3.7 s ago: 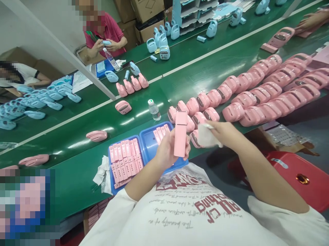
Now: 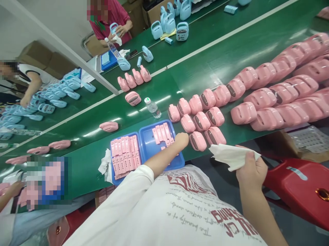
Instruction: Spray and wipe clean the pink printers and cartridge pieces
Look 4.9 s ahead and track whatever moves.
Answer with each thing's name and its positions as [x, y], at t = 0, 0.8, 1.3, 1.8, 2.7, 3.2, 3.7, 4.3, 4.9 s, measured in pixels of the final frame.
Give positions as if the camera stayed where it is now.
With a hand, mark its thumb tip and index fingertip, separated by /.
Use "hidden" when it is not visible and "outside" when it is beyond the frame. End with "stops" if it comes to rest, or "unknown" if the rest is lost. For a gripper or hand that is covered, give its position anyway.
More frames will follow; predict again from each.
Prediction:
pink cartridge piece: hidden hidden [157, 141] [152, 141] [151, 146] [151, 146] [151, 146] hidden hidden
white wiping cloth: [232, 155] [172, 133] [173, 142] [170, 109] [188, 92] [189, 94] [190, 96] [158, 106] [128, 128]
clear plastic bottle: [153, 109] [153, 109] [153, 109] [153, 109] [171, 108] [173, 108] [174, 108] [161, 113] hidden
pink printer with handle: [133, 98] [133, 98] [133, 98] [133, 98] [129, 99] [101, 121] [84, 152] [73, 161] [89, 162]
left hand: [192, 142]/[188, 138] [169, 131]/[175, 132] [166, 141]/[163, 140] [156, 142]/[153, 141] [140, 102]/[138, 101] [129, 129]/[126, 116] [123, 149]/[122, 139] [127, 155]/[120, 138] [129, 147]/[136, 136]
right hand: [248, 150]/[236, 147] [170, 152]/[160, 145] [174, 137]/[170, 136] [171, 104]/[170, 107] [186, 88]/[191, 84] unknown

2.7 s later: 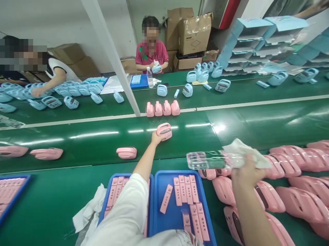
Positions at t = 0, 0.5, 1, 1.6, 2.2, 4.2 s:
white wiping cloth: [246, 154] [249, 158] [252, 162] [197, 154] [212, 226] outside
clear plastic bottle: [211, 161] [215, 163] [220, 165] [197, 163] hidden [201, 165]
pink printer with handle: [164, 132] [182, 213] hidden hidden hidden hidden
left hand: [166, 134]/[163, 132] [174, 192]/[166, 161] outside/[164, 212] outside/[169, 218] outside/[196, 222] outside/[182, 214]

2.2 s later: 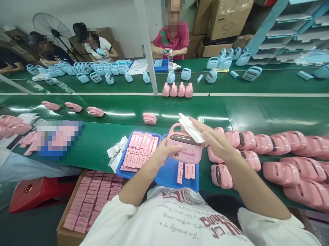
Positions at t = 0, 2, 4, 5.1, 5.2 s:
white wiping cloth: [191, 128] [214, 144] hidden [190, 150] [188, 151]
pink printer with handle: [185, 145] [189, 139] [191, 154] [173, 117] [175, 110]
left hand: [183, 146]/[184, 139] [189, 149]/[177, 133] [194, 139]/[201, 149] [173, 113]/[170, 116] [176, 105]/[174, 108]
right hand: [202, 133]/[190, 120] [217, 154]/[204, 134] unknown

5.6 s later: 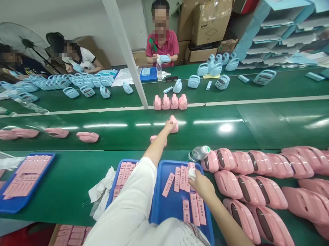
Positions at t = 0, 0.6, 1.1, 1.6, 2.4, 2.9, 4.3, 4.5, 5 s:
white wiping cloth: [192, 174] [168, 132] [167, 136] [202, 166] [248, 187] [246, 216] [238, 139] [202, 145] [206, 141]
pink printer with handle: [174, 124] [183, 126] stops
pink printer with handle: [156, 140] [156, 146] [148, 158] [181, 196] [215, 235] outside outside outside [197, 243]
pink cartridge piece: [191, 167] [166, 129] [165, 129] [188, 154] stops
left hand: [179, 122]/[177, 122] [153, 145]/[154, 144] [139, 153]/[140, 152] [169, 169]/[168, 163] [207, 244]/[179, 186] outside/[188, 191] outside/[192, 204] outside/[187, 199] outside/[179, 197]
right hand: [191, 178]/[193, 173] [168, 136]/[171, 134] [165, 128]/[164, 130] [187, 169]/[184, 163] [265, 189]/[246, 188] [259, 233]/[219, 181] [235, 142]/[226, 141] [203, 145]/[199, 139] [206, 145]/[205, 139]

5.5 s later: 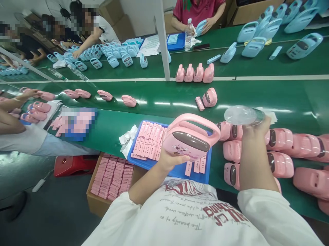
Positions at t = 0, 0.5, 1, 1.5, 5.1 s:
white wiping cloth: [267, 116] [258, 111] [211, 114] [222, 111] hidden
clear plastic bottle: [243, 115] [223, 116] [207, 122] [213, 120] [214, 117]
pink printer with handle: [190, 137] [190, 138] [189, 142] [192, 150] [203, 131]
left hand: [190, 158]/[185, 135] [191, 160]/[175, 131] [175, 154]/[184, 144] [174, 138]/[190, 140] [190, 121]/[204, 132]
right hand: [260, 111]/[257, 109] [253, 105]/[252, 102] [210, 117]/[208, 111] [225, 111]/[221, 107] unknown

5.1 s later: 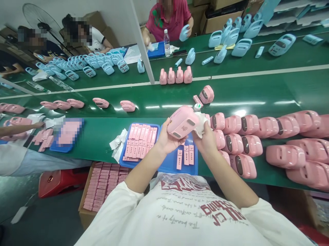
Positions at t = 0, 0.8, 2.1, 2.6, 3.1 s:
white wiping cloth: hidden [210, 128] [311, 170] hidden hidden
pink printer with handle: [182, 123] [184, 130] [283, 169] [275, 166] [269, 164]
left hand: [169, 116]/[183, 124] [191, 141]/[171, 116] [201, 151]/[201, 139] [147, 114]/[144, 111] [136, 103]/[134, 102]

